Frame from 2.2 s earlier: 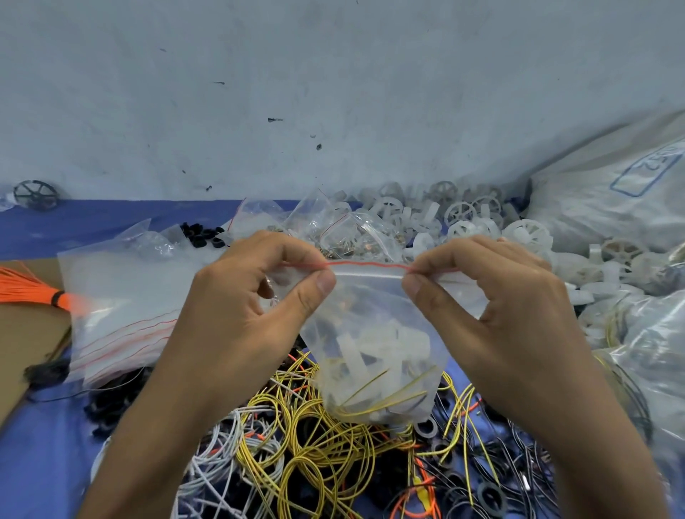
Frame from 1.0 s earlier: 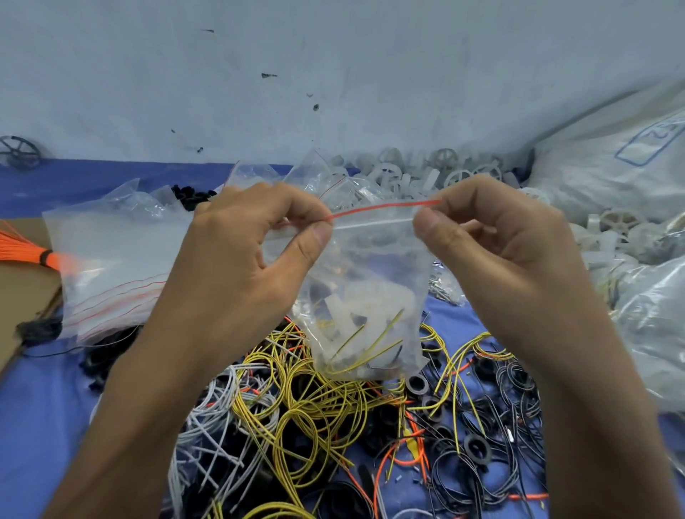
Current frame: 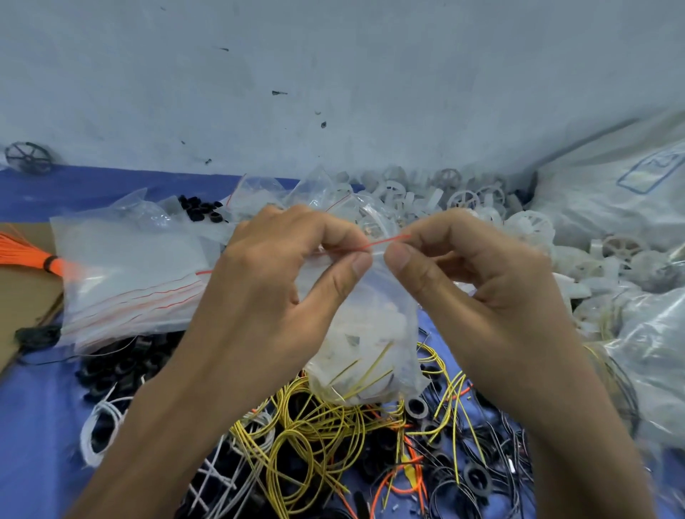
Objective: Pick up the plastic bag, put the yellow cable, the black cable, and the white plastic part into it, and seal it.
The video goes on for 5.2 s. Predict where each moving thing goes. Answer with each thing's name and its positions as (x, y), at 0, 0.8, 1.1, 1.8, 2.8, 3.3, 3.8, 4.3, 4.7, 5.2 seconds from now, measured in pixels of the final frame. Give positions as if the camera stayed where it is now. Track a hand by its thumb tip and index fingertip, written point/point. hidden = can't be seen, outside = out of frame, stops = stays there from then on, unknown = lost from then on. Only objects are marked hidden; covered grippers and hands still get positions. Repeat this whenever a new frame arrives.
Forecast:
clear zip bag of parts: (362, 326) (361, 322) (365, 317) (376, 311) (523, 348) outside stops
clear zip bag with red strip: hidden hidden hidden hidden hidden hidden hidden (138, 264) (135, 255) (360, 318)
left hand: (371, 260)/(369, 247) (362, 252)/(353, 251) (347, 245)/(341, 245) (324, 236)/(326, 228) unknown
right hand: (393, 250)/(391, 254) (407, 247)/(404, 255) (423, 240)/(420, 250) (458, 224)/(452, 229) unknown

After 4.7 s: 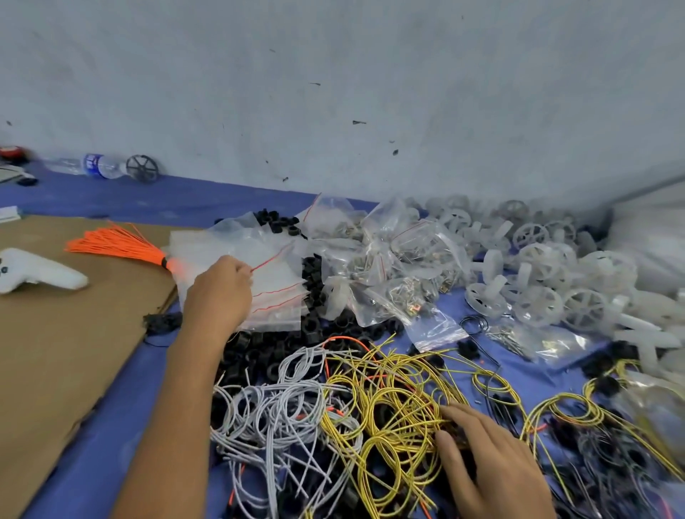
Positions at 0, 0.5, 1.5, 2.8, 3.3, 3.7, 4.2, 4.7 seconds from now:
clear zip bag with red strip: (244, 262) (462, 343) (421, 303) (447, 312) (459, 311) (462, 338) (461, 336) (465, 355)
coiled yellow cable: hidden (473, 419) (436, 374) (446, 307) (452, 318) (458, 327) (455, 325) hidden
left hand: (240, 270)/(248, 277) (493, 360)/(493, 342) (384, 256)/(408, 243) (494, 332)/(507, 329) (445, 291)/(451, 276) (453, 302)/(447, 276) (449, 297)/(448, 272) (463, 319)/(460, 284)
right hand: (439, 436)/(437, 416) (476, 346)/(476, 349) (441, 345)/(436, 336) (448, 326)/(441, 315) (434, 328)/(420, 320) (562, 406)/(551, 407) (522, 444)/(527, 423) (576, 479)/(582, 472)

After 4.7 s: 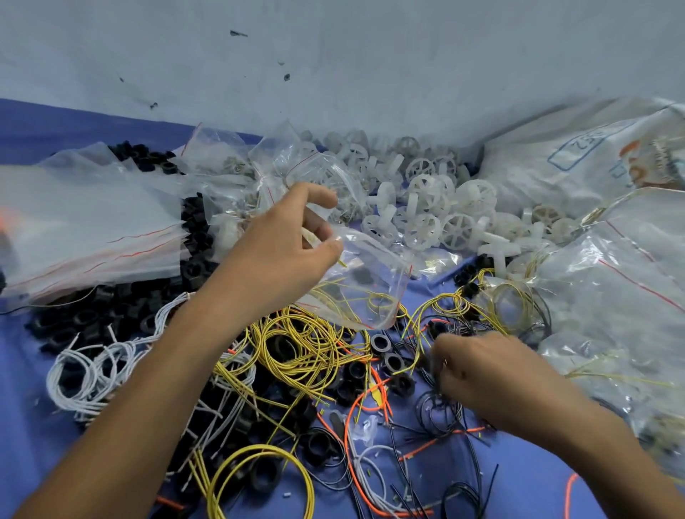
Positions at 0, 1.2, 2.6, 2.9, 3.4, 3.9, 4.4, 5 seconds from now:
clear zip bag with red strip: (348, 273) (320, 258) (350, 277) (365, 279) (301, 259) (351, 280) (367, 282) (366, 271)
coiled black cable: (433, 369) hidden (352, 283) hidden hidden hidden hidden hidden
coiled white cable: hidden hidden hidden (388, 340) (367, 286) (349, 244) hidden hidden
small black plastic ring: hidden hidden hidden hidden hidden hidden (377, 342) (367, 297)
left hand: (344, 238)/(339, 203) (360, 244)/(364, 235) (342, 226)/(354, 210) (352, 243)/(356, 242) (370, 273)/(382, 263) (355, 231)/(374, 215) (352, 230)/(370, 218) (355, 234)/(372, 221)
right hand: (439, 363)/(444, 357) (343, 292)/(337, 281) (277, 355)/(264, 354) (411, 355)/(391, 338) (345, 275)/(335, 273) (362, 276)/(336, 258) (354, 365)/(352, 358) (371, 304)/(359, 300)

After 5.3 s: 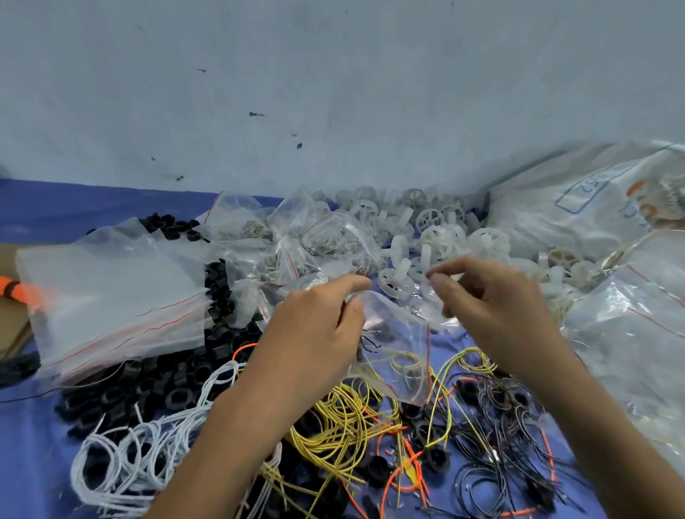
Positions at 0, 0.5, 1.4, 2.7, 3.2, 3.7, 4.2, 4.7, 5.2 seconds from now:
clear zip bag with red strip: (383, 340) (383, 340) (390, 345) (382, 323) (361, 345) (356, 361) (359, 369) (361, 360) (367, 351)
white plastic wheel: (397, 280) (397, 280) (397, 343) hidden (340, 356) (339, 364) (341, 364) (339, 363) (340, 356)
small packet of metal parts: hidden hidden hidden hidden hidden hidden (298, 260) (331, 200) (376, 354)
left hand: (362, 293)/(379, 275) (361, 294)/(376, 276) (365, 289)/(376, 275) (376, 296)/(388, 273) (344, 281)/(353, 268) (342, 288)/(351, 273) (349, 289)/(359, 276) (346, 287)/(355, 280) (353, 291)/(365, 281)
right hand: (434, 279)/(429, 282) (399, 269)/(410, 258) (418, 338)/(406, 321) (350, 331)/(330, 315) (397, 246)/(380, 231) (311, 263)/(311, 272) (297, 269)/(300, 260) (361, 149)/(351, 174) (398, 356)/(372, 329)

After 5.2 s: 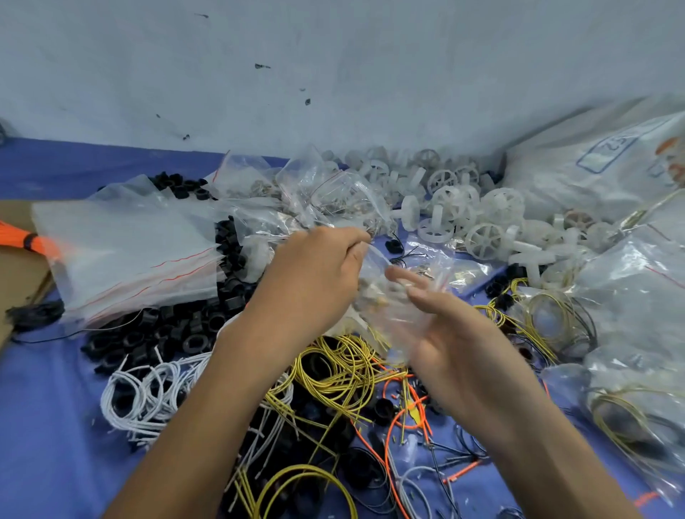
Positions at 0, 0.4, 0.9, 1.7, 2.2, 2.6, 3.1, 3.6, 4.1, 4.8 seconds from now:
clear zip bag with red strip: (377, 300) (384, 282) (365, 254) (361, 244) (364, 268) (359, 293) stops
coiled yellow cable: hidden hidden hidden (339, 301) (357, 312) (356, 315) (357, 317) (357, 315) (359, 317) (359, 324)
small black plastic ring: hidden hidden hidden (402, 302) (413, 313) (417, 314) (417, 316) (419, 318) (415, 316) (405, 319)
white plastic wheel: (348, 306) (350, 301) (351, 295) (375, 284) (386, 297) (379, 298) (384, 300) (387, 299) (388, 294) (377, 299)
left hand: (363, 240)/(375, 232) (382, 250)/(400, 237) (361, 225)/(370, 204) (334, 186)/(339, 171) (349, 210)/(350, 170) (360, 230)/(362, 195) (363, 229)/(364, 227) (358, 229)/(360, 222) (354, 214)/(355, 214) (368, 212)/(368, 209)
right hand: (407, 301)/(382, 277) (351, 300)/(346, 292) (403, 239)/(387, 248) (459, 185)/(449, 165) (421, 182)/(425, 154) (366, 232)/(362, 217) (376, 226)/(366, 220) (372, 218)/(368, 221) (396, 213)/(393, 213) (394, 212)/(394, 210)

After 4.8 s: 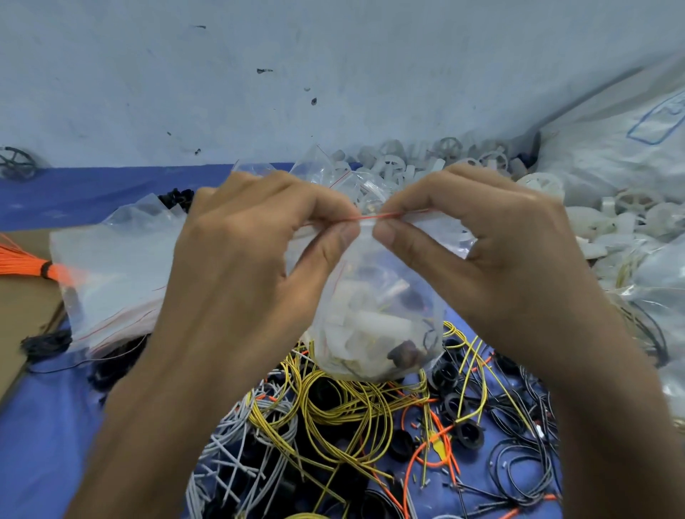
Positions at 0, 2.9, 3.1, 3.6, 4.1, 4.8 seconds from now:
clear zip bag with red strip: (375, 300) outside stops
clear zip bag with red strip: hidden hidden (148, 258) (141, 265) (223, 339) (262, 394)
coiled yellow cable: hidden hidden hidden hidden (359, 392) (339, 423)

